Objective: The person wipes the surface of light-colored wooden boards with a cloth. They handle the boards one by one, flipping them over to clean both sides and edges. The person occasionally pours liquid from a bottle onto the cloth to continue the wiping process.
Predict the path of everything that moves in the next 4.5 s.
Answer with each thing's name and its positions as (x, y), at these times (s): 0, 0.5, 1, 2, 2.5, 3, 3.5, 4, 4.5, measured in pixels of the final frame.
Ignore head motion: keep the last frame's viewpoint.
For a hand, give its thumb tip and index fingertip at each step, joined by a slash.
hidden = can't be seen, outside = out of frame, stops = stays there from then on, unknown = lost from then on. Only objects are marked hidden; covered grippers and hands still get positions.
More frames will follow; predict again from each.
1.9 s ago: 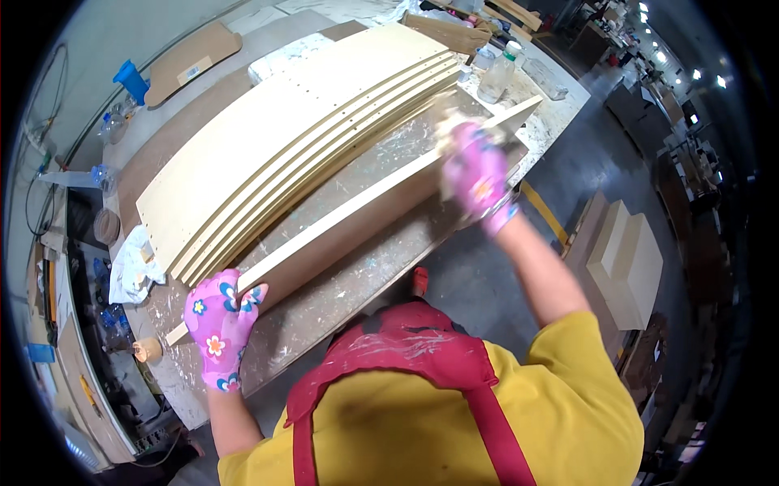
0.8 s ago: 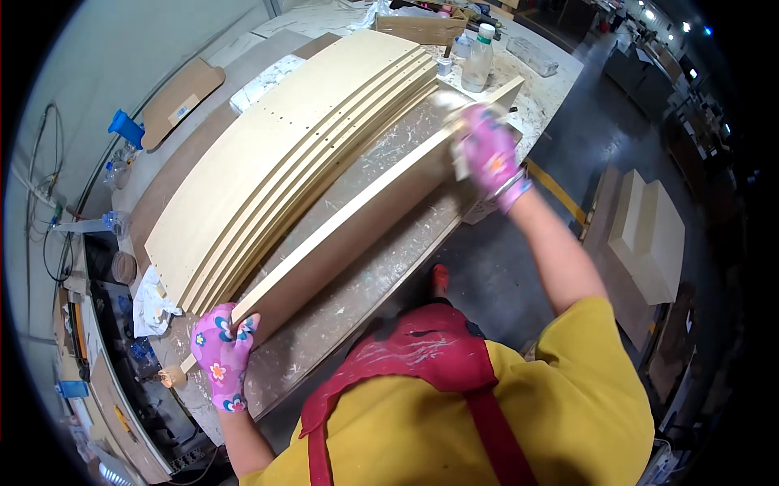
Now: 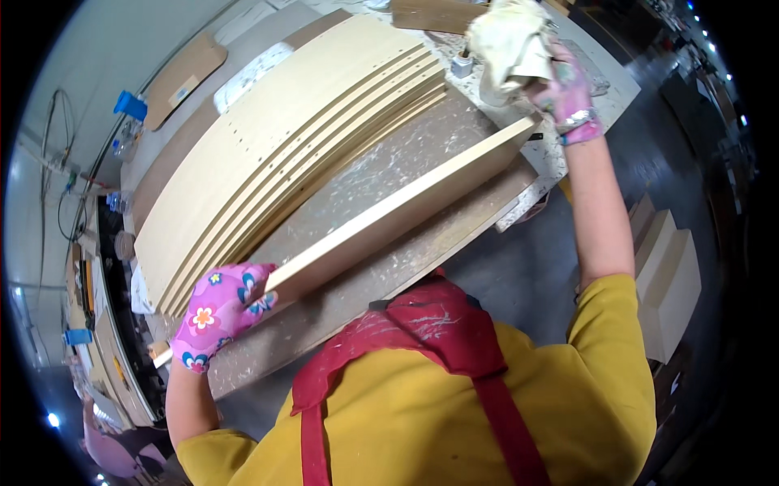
light wooden board: (371, 225) (436, 191) (420, 223) (415, 214) stops
cream wiping cloth: (509, 43) (581, 38) (493, 21) (474, 93) (460, 113) (461, 112) (494, 98) (542, 96) (517, 107)
clear plastic bottle with green label: (494, 90) (494, 90) (500, 69) (424, 104) (421, 81) (432, 77) (453, 79) (497, 55) (503, 61)
left hand: (274, 300)/(271, 271) (316, 274)/(324, 238) (326, 284)/(339, 243) (385, 136)/(400, 79) (363, 72)/(411, 49) (384, 63)/(431, 50) (418, 95)/(439, 52) (505, 79)/(492, 51) (339, 134)/(334, 121)
right hand: (548, 39)/(533, 38) (608, 36)/(598, 28) (501, 42)/(500, 20) (491, 78)/(466, 85) (479, 101)/(456, 96) (483, 101)/(458, 96) (510, 83)/(490, 83) (565, 103)/(542, 90) (526, 138)/(525, 123)

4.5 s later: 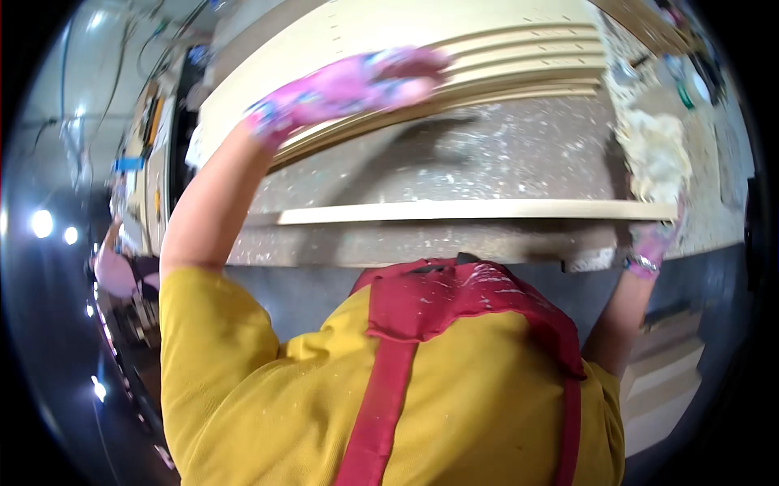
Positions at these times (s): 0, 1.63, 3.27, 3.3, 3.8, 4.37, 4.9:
light wooden board: (432, 211) (445, 188) (439, 180) (440, 177) (444, 179) (440, 168) (426, 176)
cream wiping cloth: (655, 156) (557, 204) (418, 166) (448, 171) (557, 183) (424, 157) (350, 171)
left hand: (434, 96)/(444, 64) (231, 230)/(221, 212) stops
right hand: (645, 194)/(653, 175) (519, 207)/(544, 200) (438, 186)/(452, 164) (439, 184)/(453, 162) (533, 177)/(555, 168) (408, 191)/(419, 167) (363, 206)/(365, 175)

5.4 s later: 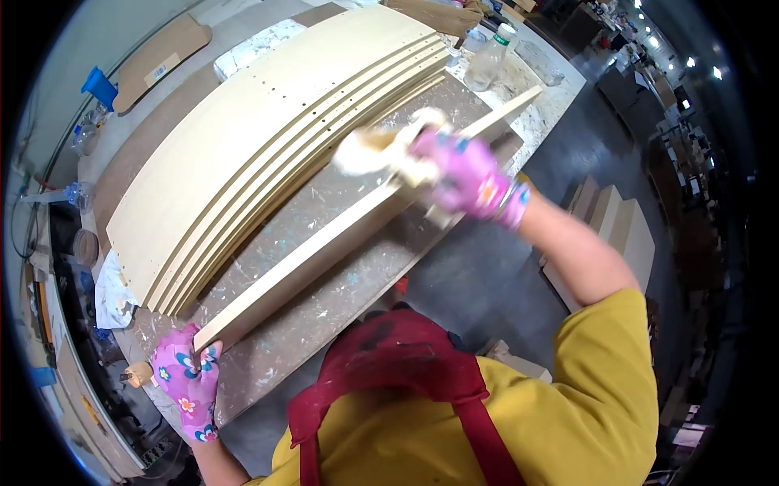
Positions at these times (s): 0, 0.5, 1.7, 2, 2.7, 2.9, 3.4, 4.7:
light wooden board: (344, 231) (346, 227) (343, 233) (351, 225) (327, 243) (300, 261) (254, 291) (302, 260)
cream wiping cloth: (396, 148) (413, 135) (422, 126) (492, 100) (352, 193) (496, 104) (291, 200) (360, 168)
left hand: (216, 346)/(193, 330) (215, 347)/(192, 328) (215, 345)/(193, 326) (213, 339)/(192, 322) (213, 338)/(192, 318) (197, 351)/(174, 333) (185, 347)/(166, 334) (242, 326)/(216, 301)
right hand: (417, 178)/(410, 150) (427, 163)/(425, 134) (415, 163)/(417, 135) (481, 127)/(484, 107) (369, 233)/(360, 204) (508, 118)/(501, 91) (319, 240)/(300, 219) (361, 215)/(366, 188)

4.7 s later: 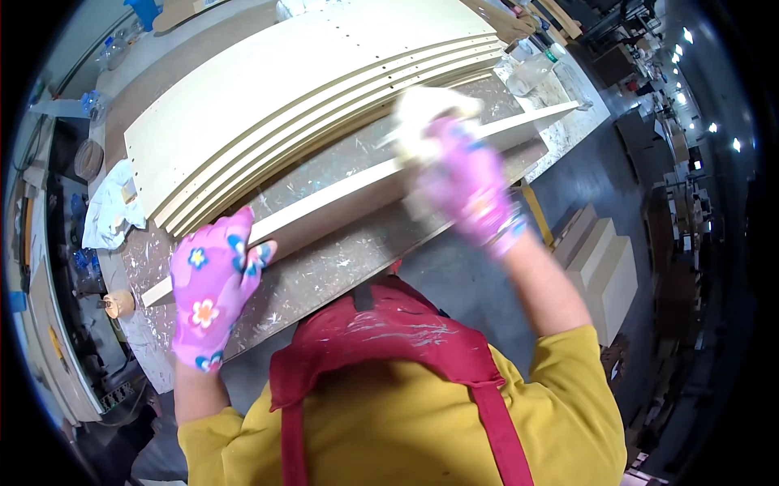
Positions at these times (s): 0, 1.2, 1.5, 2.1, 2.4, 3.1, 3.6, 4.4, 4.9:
light wooden board: (359, 194) (376, 184) (387, 183) (392, 184) (389, 186) (372, 189) (401, 183) (410, 198) (418, 167)
cream wiping cloth: (426, 124) (453, 123) (528, 109) (501, 113) (544, 114) (439, 125) (569, 169) (535, 112) (549, 90)
left hand: (276, 254)/(250, 222) (272, 242)/(247, 235) (273, 248)/(247, 232) (272, 247)/(250, 234) (269, 254)/(248, 241) (271, 246)/(251, 238) (269, 260)/(250, 237) (270, 278)/(253, 253) (255, 254)/(233, 230)
right hand: (417, 168)/(427, 144) (430, 165)/(433, 140) (517, 130)/(523, 119) (489, 137)/(494, 117) (542, 114)/(544, 104) (434, 173)/(436, 146) (589, 156)/(582, 146) (527, 131)/(540, 123) (545, 107)/(551, 103)

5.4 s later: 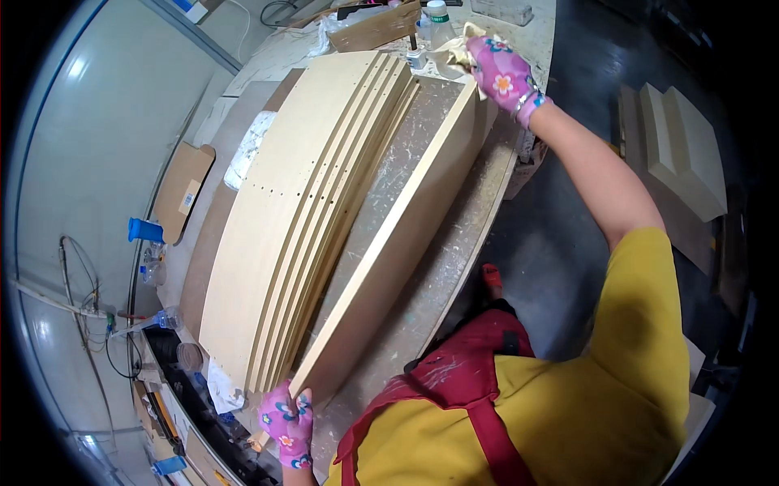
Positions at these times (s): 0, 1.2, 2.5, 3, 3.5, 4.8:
light wooden board: (396, 237) (433, 173) (474, 161) (448, 210) (460, 235) (416, 240)
cream wiping cloth: (459, 51) (501, 48) (554, 106) (552, 109) (544, 95) (497, 28)
left hand: (308, 391)/(287, 384) (395, 261)/(365, 246) (424, 235)/(409, 212) (396, 267)/(393, 236) (405, 266)/(400, 234) (449, 199)/(439, 187)
right hand: (471, 65)/(467, 49) (509, 35)/(498, 34) (558, 89)/(551, 86) (558, 102)/(550, 103) (551, 96)/(548, 94) (557, 54)/(522, 38)

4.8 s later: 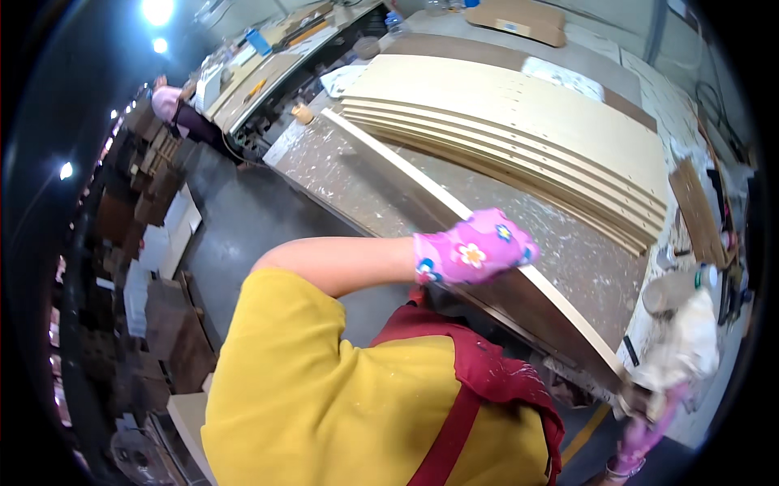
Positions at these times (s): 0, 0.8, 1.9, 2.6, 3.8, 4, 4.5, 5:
light wooden board: (469, 231) (413, 159) (498, 225) (480, 225) (416, 206) (423, 209) (425, 217) (460, 236)
cream wiping cloth: (676, 350) (439, 90) (396, 114) (570, 187) (493, 280) (573, 310) (539, 221) (478, 270)
left hand: (506, 267)/(517, 257) (408, 186)/(409, 165) (500, 225)/(499, 219) (469, 232)/(467, 229) (359, 216)/(366, 211) (366, 211)/(368, 207) (388, 176)/(402, 155) (385, 176)/(402, 154)
right hand: (634, 421)/(660, 379) (438, 78)/(460, 72) (385, 82)/(394, 85) (548, 176)/(582, 185) (488, 315)/(499, 284) (560, 320)/(567, 316) (526, 240)/(538, 228) (467, 296)/(481, 275)

